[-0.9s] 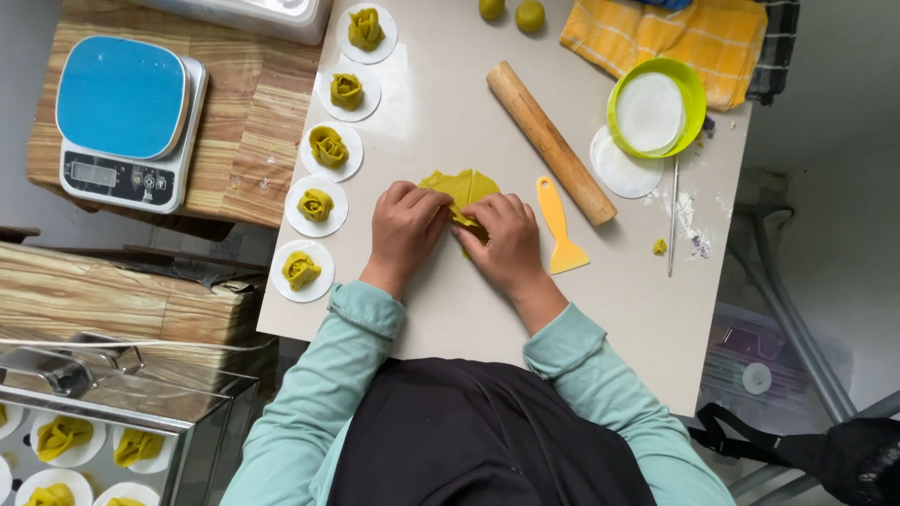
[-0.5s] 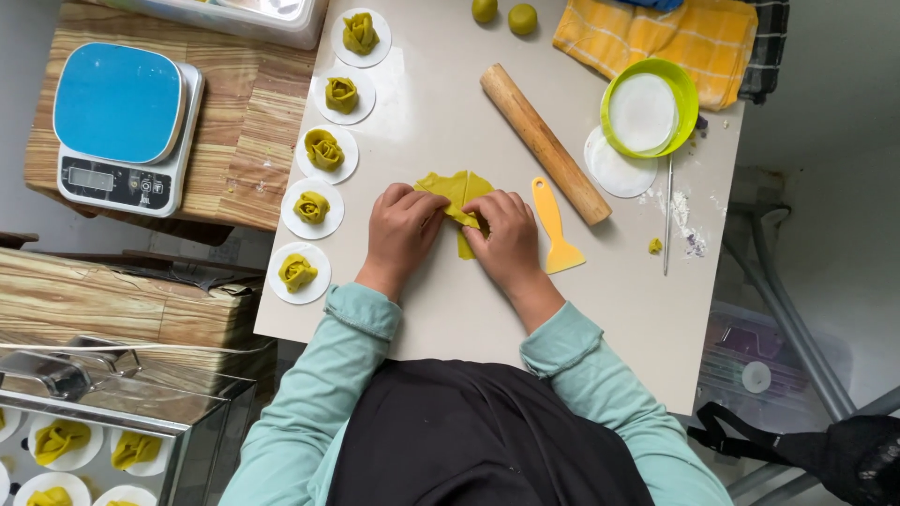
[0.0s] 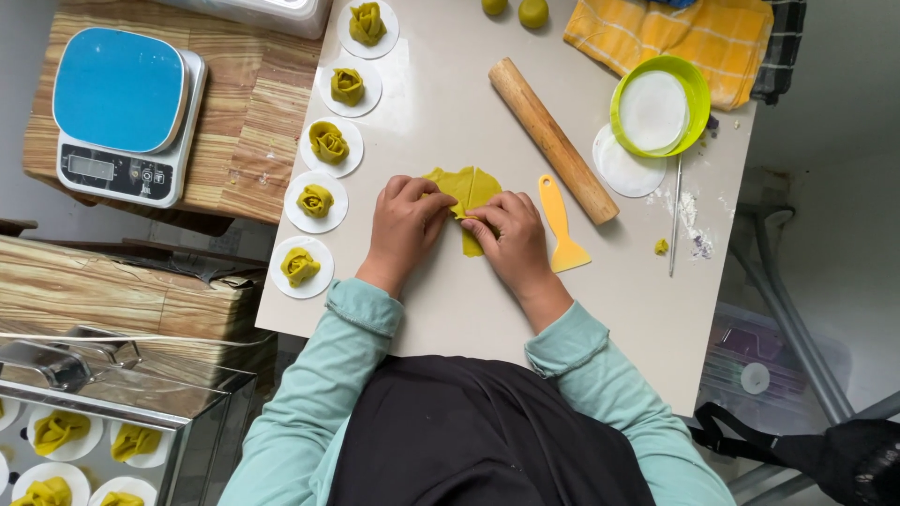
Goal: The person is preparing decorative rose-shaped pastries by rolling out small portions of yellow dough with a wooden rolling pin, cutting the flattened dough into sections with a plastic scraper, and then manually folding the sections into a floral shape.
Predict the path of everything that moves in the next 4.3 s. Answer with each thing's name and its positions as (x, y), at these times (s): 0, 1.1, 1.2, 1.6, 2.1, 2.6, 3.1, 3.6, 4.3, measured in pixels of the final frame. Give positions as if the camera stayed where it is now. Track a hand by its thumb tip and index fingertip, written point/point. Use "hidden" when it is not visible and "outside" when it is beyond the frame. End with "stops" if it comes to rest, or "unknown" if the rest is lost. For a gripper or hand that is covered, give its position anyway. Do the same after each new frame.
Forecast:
flattened yellow dough cut into sections: (463, 202) (466, 205) (466, 204) (466, 205) (466, 202) (472, 206) (478, 213) stops
left hand: (444, 206)/(447, 205) (449, 212)/(458, 198) (449, 212)/(457, 199) (447, 208)/(456, 197) (454, 215)/(460, 201) (442, 208)/(453, 195) (466, 175)/(480, 165) (469, 172)/(483, 168) (471, 179)/(477, 181)
right hand: (466, 218)/(473, 219) (472, 216)/(481, 217) (472, 216)/(480, 217) (477, 213)/(479, 215) (478, 220)/(476, 219) (501, 195)/(506, 188) (495, 189)/(501, 190) (492, 184)/(498, 188) (482, 188)/(487, 187)

